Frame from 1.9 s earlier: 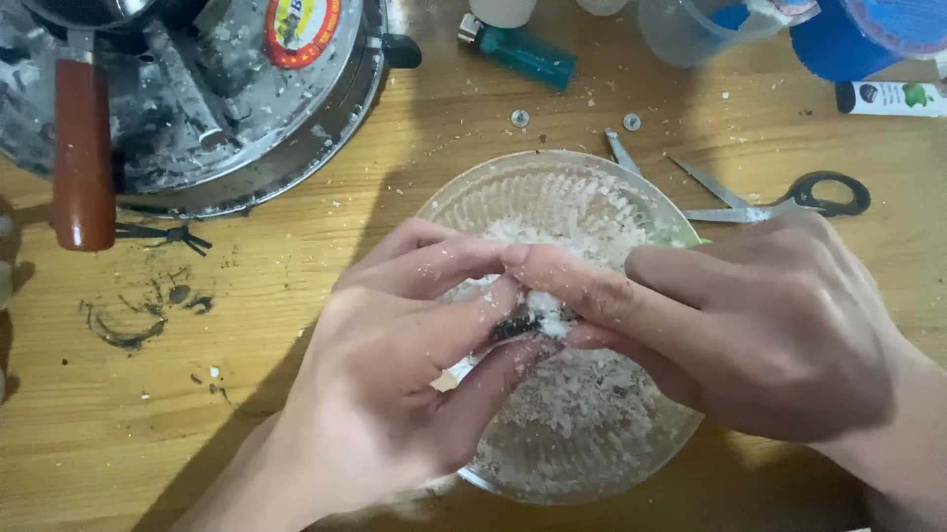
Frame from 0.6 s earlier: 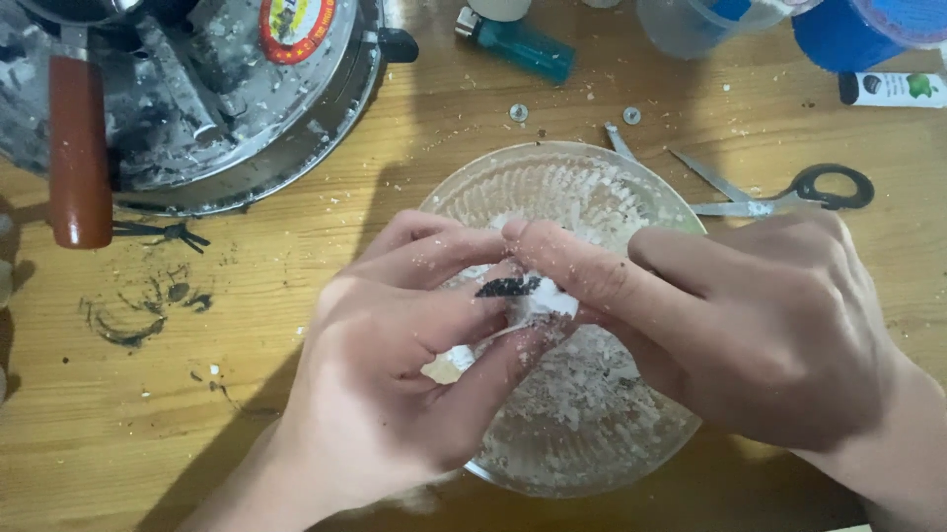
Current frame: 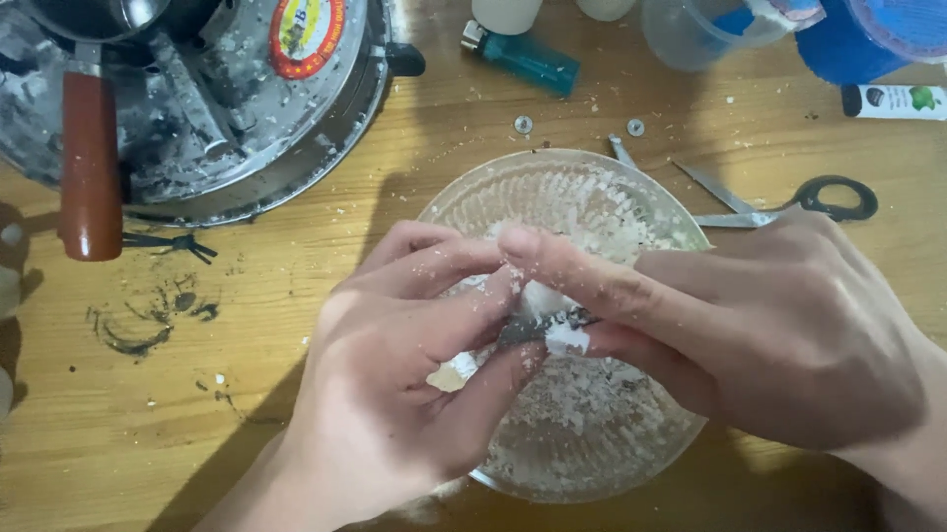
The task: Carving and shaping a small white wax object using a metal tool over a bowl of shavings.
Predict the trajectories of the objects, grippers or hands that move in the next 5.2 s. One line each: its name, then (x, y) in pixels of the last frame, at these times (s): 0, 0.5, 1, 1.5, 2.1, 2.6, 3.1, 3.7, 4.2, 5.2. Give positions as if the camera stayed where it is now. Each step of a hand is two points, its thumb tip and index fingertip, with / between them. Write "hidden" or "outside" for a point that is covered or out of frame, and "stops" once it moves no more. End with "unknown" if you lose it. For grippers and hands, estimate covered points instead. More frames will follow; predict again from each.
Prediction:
small white wax piece: (536, 300) (537, 291) (509, 260) (508, 276) (488, 251) (486, 247) (506, 270) (535, 330) (536, 331) (536, 317)
thin metal carving blade: (562, 322) (579, 316) (620, 308) (616, 275) (600, 276) (610, 272) (615, 320) (582, 348) (554, 345) (553, 328)
left hand: (535, 330)/(522, 331) (517, 328)/(543, 313) (497, 282)/(490, 263) (488, 283)/(492, 261) (491, 289)/(485, 252) (475, 281)/(474, 255) (504, 298)/(502, 252) (524, 330)/(525, 320) (544, 340)/(501, 362) (527, 324)/(496, 362)
right hand: (594, 313)/(539, 248) (588, 321)/(546, 219) (649, 326)/(589, 174) (565, 335)/(631, 184) (656, 273)/(639, 239) (630, 282)/(660, 258) (602, 341)/(601, 251) (574, 364)/(534, 266) (575, 343)/(526, 284) (580, 323)/(526, 270)

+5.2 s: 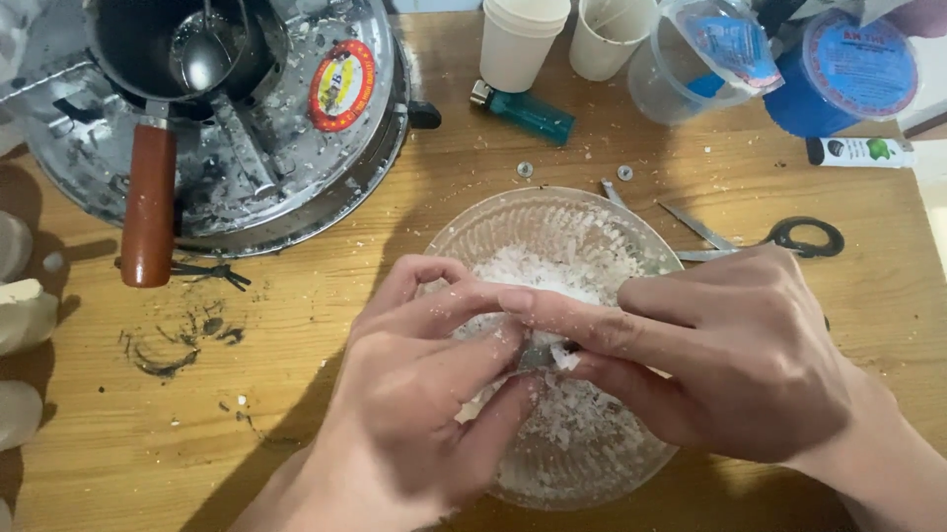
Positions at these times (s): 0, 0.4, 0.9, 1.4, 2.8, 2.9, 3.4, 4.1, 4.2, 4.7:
small white wax piece: (539, 343) (543, 340) (541, 334) (520, 323) (535, 314) (530, 311) (535, 312) (537, 318) stops
thin metal carving blade: (553, 353) (557, 355) (550, 350) (517, 313) (532, 327) (523, 322) (537, 332) (528, 325) stops
left hand: (531, 349)/(504, 383) (533, 347)/(511, 381) (533, 346)/(502, 375) (519, 326)/(511, 348) (528, 323)/(531, 309) (517, 320)/(524, 330) (539, 338)/(538, 347) (537, 331)/(529, 359) (523, 325)/(527, 343) (528, 327)/(537, 336)
right hand: (577, 349)/(530, 302) (573, 355)/(530, 300) (568, 347)/(520, 297) (550, 312)/(522, 270) (556, 333)/(520, 267) (545, 328)/(522, 261) (569, 343)/(519, 265) (565, 327)/(521, 274) (556, 325)/(521, 273) (562, 341)/(517, 280)

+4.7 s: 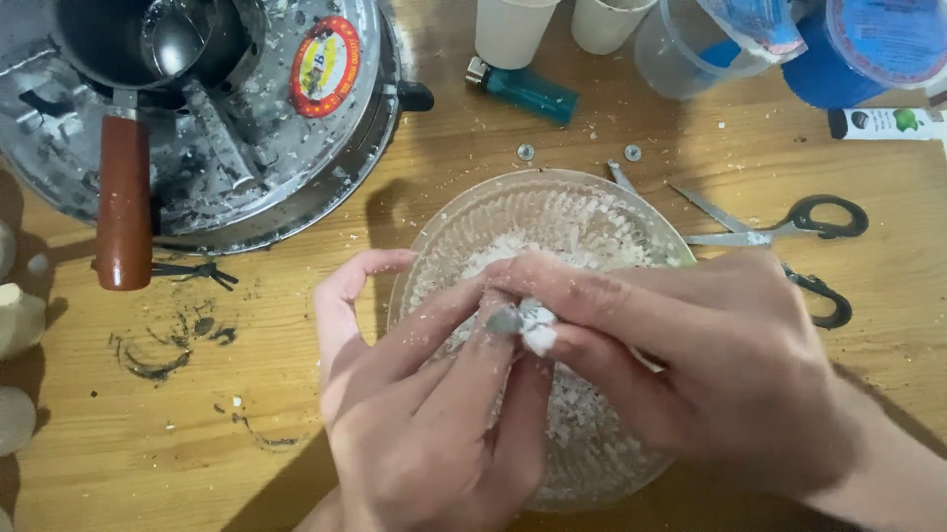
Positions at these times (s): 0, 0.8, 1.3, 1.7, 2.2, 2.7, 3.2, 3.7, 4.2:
small white wax piece: (531, 313) (530, 308) (520, 293) (532, 302) (528, 312) (564, 337) (568, 338) (538, 310) (565, 299)
thin metal carving blade: (524, 319) (518, 313) (551, 328) (532, 322) (512, 295) (600, 365) (559, 358) (524, 289) (627, 312)
left hand: (526, 321)/(536, 330) (517, 312)/(521, 332) (505, 320)/(507, 292) (521, 314)/(532, 313) (522, 311)/(520, 346) (552, 366)/(550, 347) (568, 357)/(509, 398) (558, 313)/(544, 349) (542, 342)/(561, 270)
right hand: (564, 336)/(515, 269) (562, 315)/(521, 259) (565, 337)/(521, 249) (568, 328)/(523, 264) (555, 304)/(527, 261) (615, 371)/(549, 277) (590, 349)/(526, 287) (562, 304)/(541, 250) (627, 341)/(563, 272)

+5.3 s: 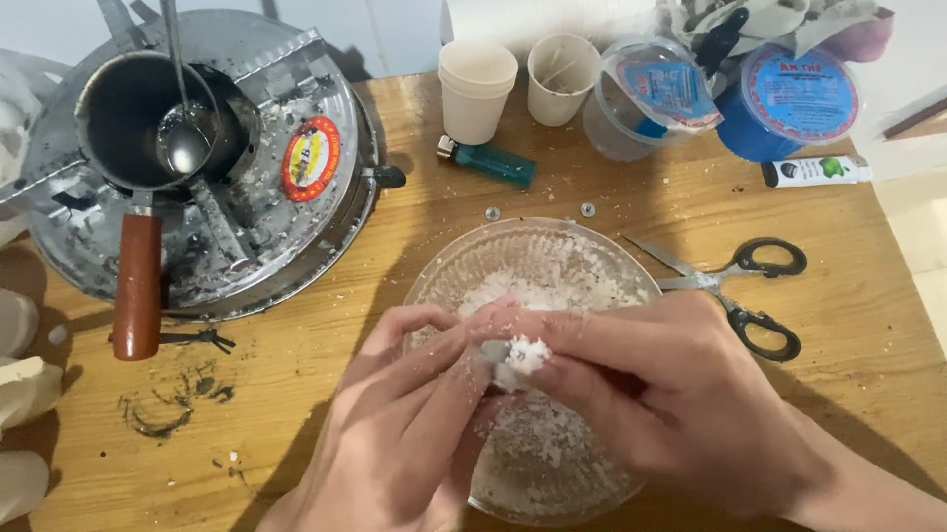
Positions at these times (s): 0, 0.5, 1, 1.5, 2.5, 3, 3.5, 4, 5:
small white wax piece: (512, 369) (505, 364) (497, 345) (507, 341) (502, 339) (490, 325) (501, 335) (516, 346) (524, 366)
thin metal carving blade: (503, 352) (519, 385) (490, 357) (492, 324) (518, 366) (489, 341) (563, 349) (533, 365) (556, 369)
left hand: (486, 384)/(505, 379) (471, 391)/(486, 403) (489, 369)/(502, 344) (508, 365)/(512, 360) (493, 373)/(488, 351) (488, 355)/(485, 322) (481, 367)/(499, 331) (486, 385)/(493, 372) (512, 370)/(516, 351)
right hand: (536, 364)/(499, 339) (545, 394)/(499, 341) (526, 368)/(495, 308) (523, 346)/(473, 292) (539, 371)/(493, 301) (518, 355)/(484, 282) (567, 369)/(507, 281) (552, 379)/(488, 310) (575, 385)/(508, 321)

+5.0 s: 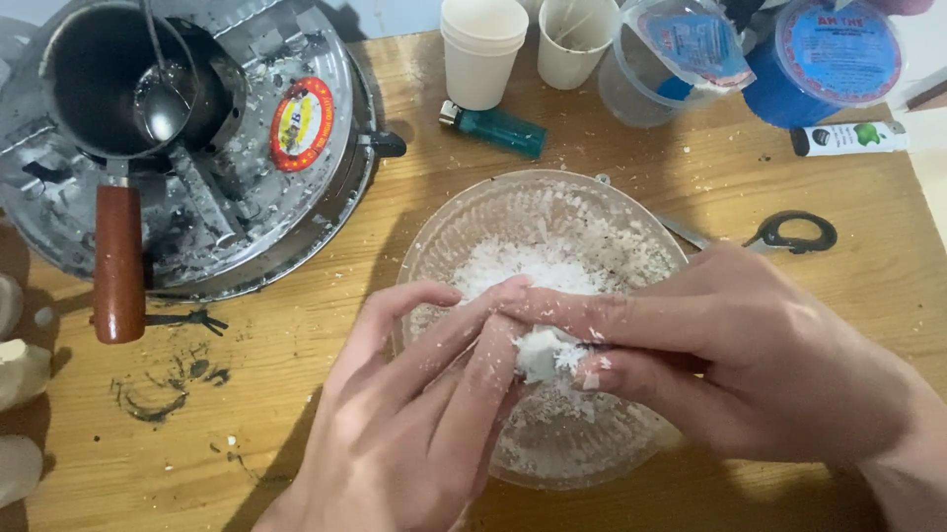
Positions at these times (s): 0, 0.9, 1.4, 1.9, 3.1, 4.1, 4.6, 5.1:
small white wax piece: (536, 352) (520, 341) (526, 324) (531, 342) (604, 367) (643, 325) (655, 348) (611, 292)
thin metal carving blade: (571, 355) (509, 328) (561, 338) (534, 338) (603, 361) (663, 306) (631, 312) (657, 254)
left hand: (523, 356)/(527, 335) (512, 337)/(503, 348) (510, 338)/(506, 310) (526, 349)/(514, 305) (608, 396)/(635, 335) (641, 363)/(661, 336) (642, 378)/(634, 371) (605, 309)/(608, 284)
right hand: (591, 372)/(517, 303) (553, 339)/(515, 290) (580, 361)/(496, 293) (559, 359)/(496, 287) (645, 370)/(567, 380) (712, 323)/(677, 385) (670, 329)/(698, 391) (722, 269)/(578, 278)

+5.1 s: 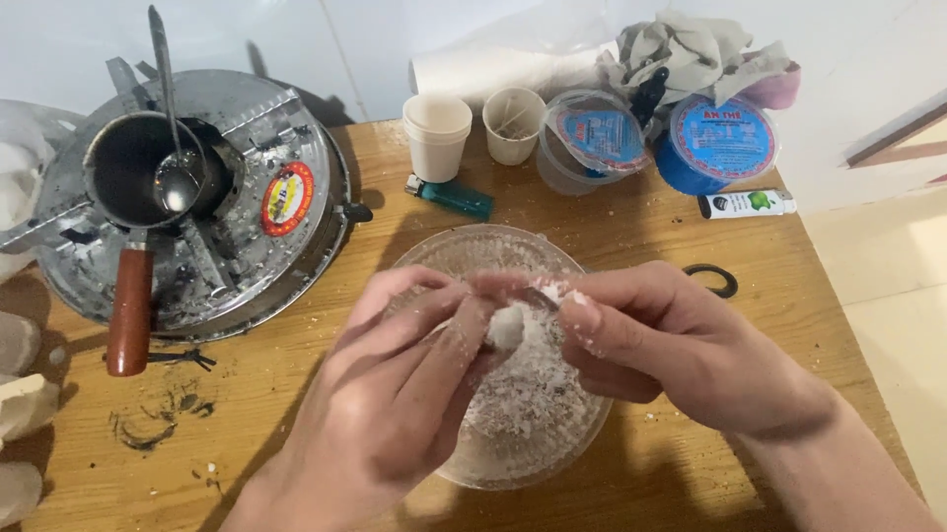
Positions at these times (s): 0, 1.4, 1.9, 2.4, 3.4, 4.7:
small white wax piece: (505, 328) (490, 322) (492, 339) (493, 334) (460, 338) (462, 340)
thin metal carving blade: (542, 300) (538, 315) (540, 316) (548, 312) (536, 312) (465, 360)
left hand: (501, 340)/(502, 322) (495, 357)/(483, 300) (491, 362)/(502, 330) (485, 348)/(490, 294) (441, 357)/(438, 338) (468, 368)/(439, 325)
right hand: (574, 311)/(494, 318) (508, 347)/(508, 342) (517, 345)/(546, 349) (519, 342)/(556, 347) (531, 318)/(566, 316) (489, 368)/(465, 291)

